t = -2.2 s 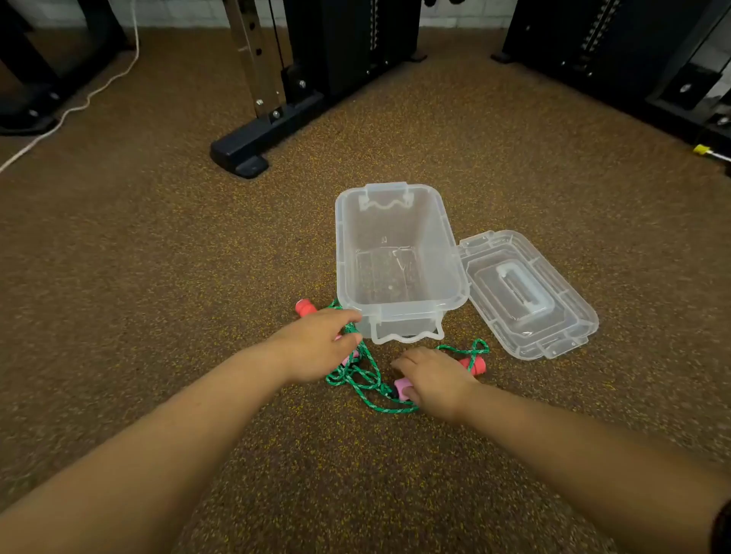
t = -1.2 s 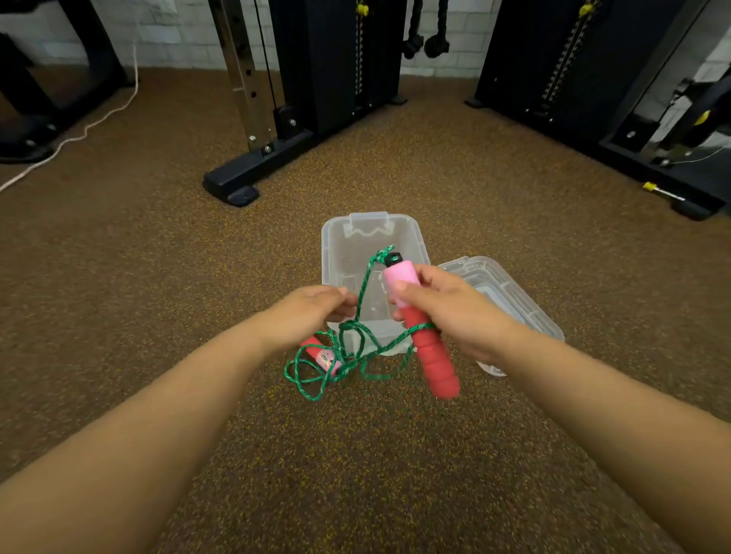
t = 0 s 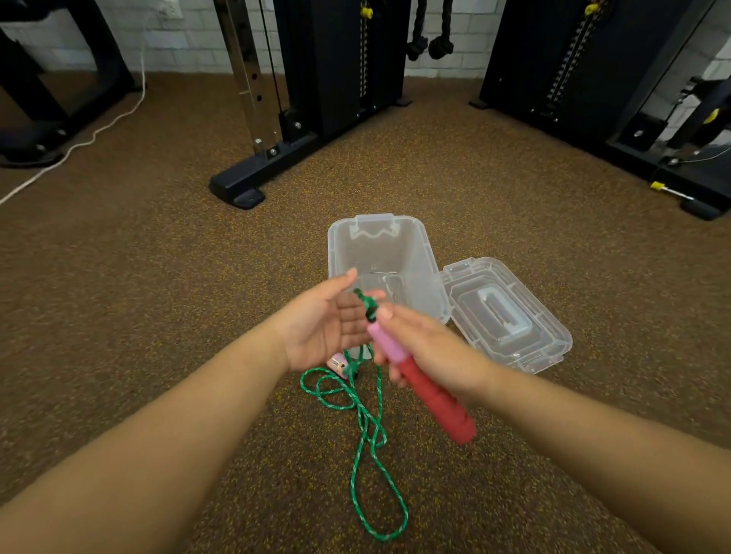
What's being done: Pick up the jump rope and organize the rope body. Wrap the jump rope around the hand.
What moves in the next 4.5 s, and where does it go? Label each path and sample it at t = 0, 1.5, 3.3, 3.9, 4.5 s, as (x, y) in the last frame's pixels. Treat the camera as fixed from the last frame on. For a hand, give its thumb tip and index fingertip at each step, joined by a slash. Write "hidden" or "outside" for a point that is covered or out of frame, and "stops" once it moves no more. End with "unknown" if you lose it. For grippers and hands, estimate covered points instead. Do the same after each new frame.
green jump rope with pink and red handles: (377, 383) (354, 373) (330, 388) (334, 366) (351, 370)
left hand: (355, 270)/(385, 300) (333, 260)/(370, 306) (378, 272)/(412, 317) (331, 230)/(382, 255) (371, 268)/(375, 335)
right hand: (371, 316)/(362, 329) (400, 281)/(379, 287) (373, 311)/(365, 323) (358, 353)/(364, 370) (376, 312)/(381, 323)

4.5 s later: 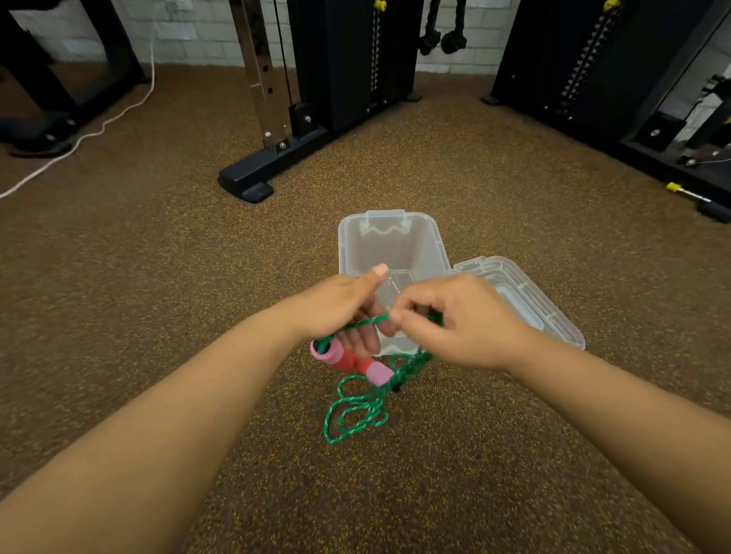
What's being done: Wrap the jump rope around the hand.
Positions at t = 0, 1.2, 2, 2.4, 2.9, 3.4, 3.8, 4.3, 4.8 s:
green jump rope with pink and red handles: (365, 368) (396, 368) (355, 339) (363, 350) (373, 362) (374, 360) (377, 369) (372, 364) (376, 363)
left hand: (387, 264)/(390, 333) (410, 279)/(369, 320) (301, 204)/(380, 254) (376, 235)/(414, 353) (361, 228)/(343, 274) (359, 226)/(339, 267) (398, 255)/(366, 294) (367, 235)/(345, 272) (386, 242)/(365, 281)
right hand: (393, 309)/(397, 320) (448, 228)/(438, 238) (368, 343)/(375, 358) (397, 262)/(394, 274) (415, 289)/(393, 297) (449, 330)/(442, 322) (380, 299)/(359, 298) (432, 323)/(436, 317) (398, 292)/(385, 300)

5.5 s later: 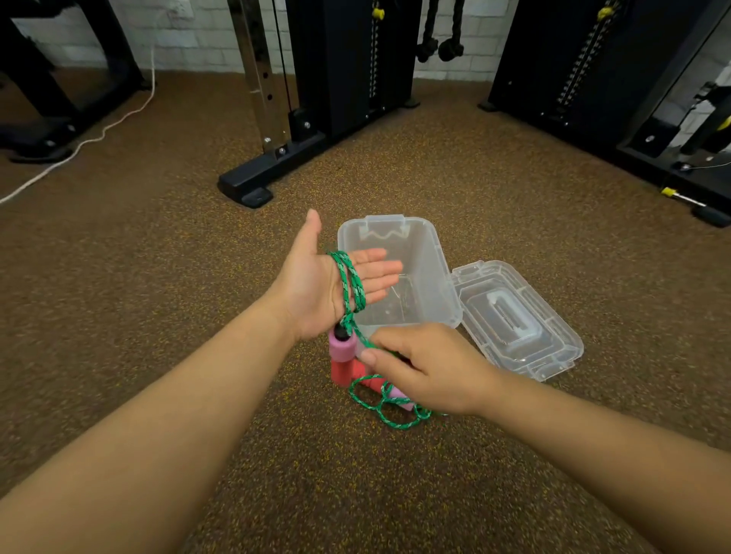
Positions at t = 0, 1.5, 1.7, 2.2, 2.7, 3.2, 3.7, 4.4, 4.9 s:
green jump rope with pink and red handles: (352, 337) (355, 323) (351, 317) (370, 345) (364, 337) (355, 316) (369, 332) (367, 338) (359, 316)
left hand: (319, 211)/(391, 260) (335, 219)/(385, 231) (333, 219)/(390, 249) (394, 243)/(435, 344) (388, 240)/(430, 273) (335, 211)/(381, 236) (353, 217)/(418, 294) (408, 265)/(439, 303) (364, 219)/(394, 222)
right hand: (362, 349)/(378, 369) (386, 363)/(399, 387) (370, 361)/(392, 374) (410, 256)/(410, 266) (413, 279)/(403, 304) (375, 341)/(382, 362) (411, 257)/(403, 270) (414, 273)/(419, 298) (397, 321)/(396, 342)

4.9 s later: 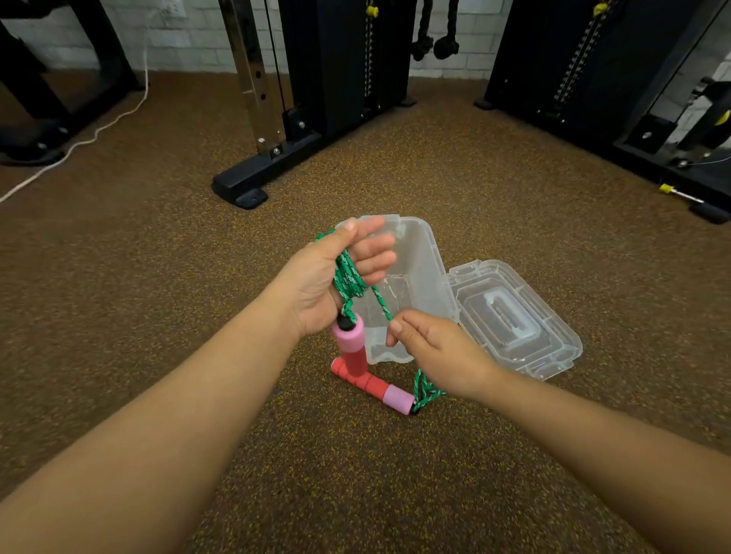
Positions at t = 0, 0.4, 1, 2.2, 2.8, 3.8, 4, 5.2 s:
green jump rope with pink and red handles: (352, 320) (350, 310) (371, 342) (333, 298) (349, 307) (363, 321) (359, 309) (363, 331)
left hand: (356, 220)/(387, 223) (338, 209)/(383, 236) (425, 283)/(439, 330) (335, 194)/(372, 211) (351, 212)/(392, 227) (395, 248)/(431, 264) (373, 230)/(401, 233) (394, 250)/(421, 304)
right hand: (392, 323)/(390, 346) (391, 311)/(388, 329) (416, 265)/(418, 291) (478, 323)/(477, 313) (383, 318)/(372, 338) (399, 312)/(395, 335) (381, 341)/(380, 362) (400, 283)/(396, 312)

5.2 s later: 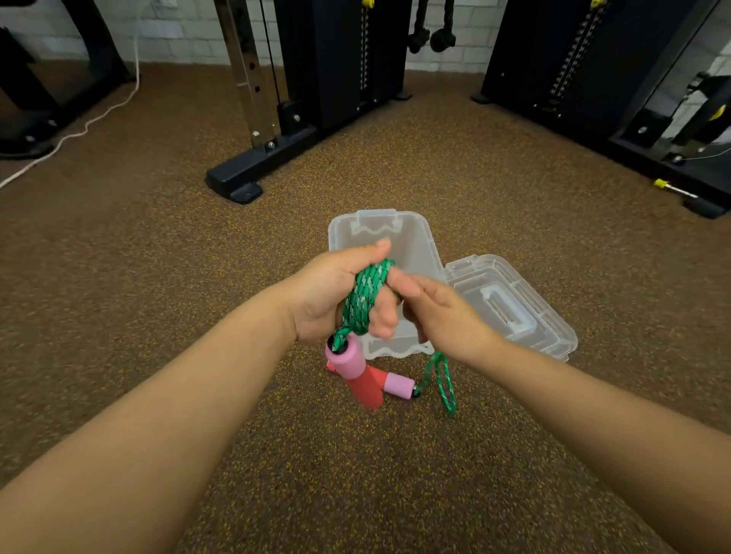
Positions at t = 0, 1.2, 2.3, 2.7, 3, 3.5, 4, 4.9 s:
green jump rope with pink and red handles: (360, 326) (355, 317) (342, 301) (351, 311) (352, 315) (342, 317) (354, 317) (361, 314)
left hand: (391, 244)/(418, 298) (351, 221)/(400, 282) (338, 208)/(381, 226) (386, 234)/(394, 304) (415, 273)/(391, 325) (392, 246)/(363, 288) (395, 236)/(399, 284) (383, 222)/(399, 337)
right hand: (397, 278)/(393, 307) (410, 223)/(402, 256) (364, 314)/(372, 342) (383, 266)/(398, 304) (403, 239)/(419, 280) (425, 257)/(406, 259) (386, 290)/(377, 306) (386, 258)/(391, 275)

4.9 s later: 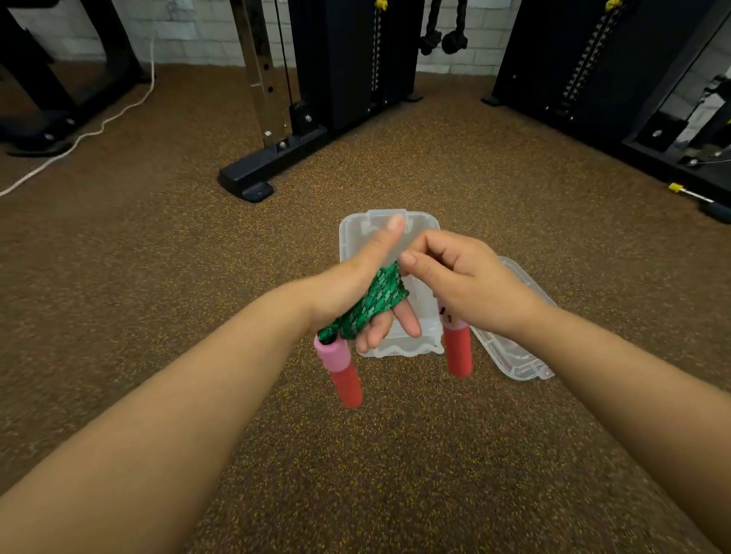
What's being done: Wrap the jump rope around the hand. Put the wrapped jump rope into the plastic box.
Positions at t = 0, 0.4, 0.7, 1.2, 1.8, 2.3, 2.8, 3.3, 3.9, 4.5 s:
green jump rope with pink and red handles: (375, 311) (383, 338) (383, 338) (395, 327) (417, 312) (410, 316) (409, 257) (412, 256) (399, 153) (408, 222)
clear plastic box: (396, 281) (396, 281) (396, 281) (396, 281) (396, 281) (396, 281) (396, 281) (396, 281) (396, 281) (406, 306)
left hand: (399, 219)/(411, 335) (419, 252)/(395, 302) (410, 277)/(400, 298) (416, 347)/(452, 333) (443, 337)/(461, 329) (414, 307)/(419, 289) (401, 224)/(403, 215) (406, 223)/(423, 218) (392, 126)/(398, 126) (403, 197)/(406, 189)
right hand: (400, 255)/(405, 272) (406, 254)/(362, 277) (403, 315)/(373, 284) (403, 321)/(384, 292) (428, 320)/(413, 301) (417, 301)/(412, 295) (426, 232)/(417, 203) (420, 219)/(401, 191) (431, 318)/(415, 288) (410, 362)/(404, 348)

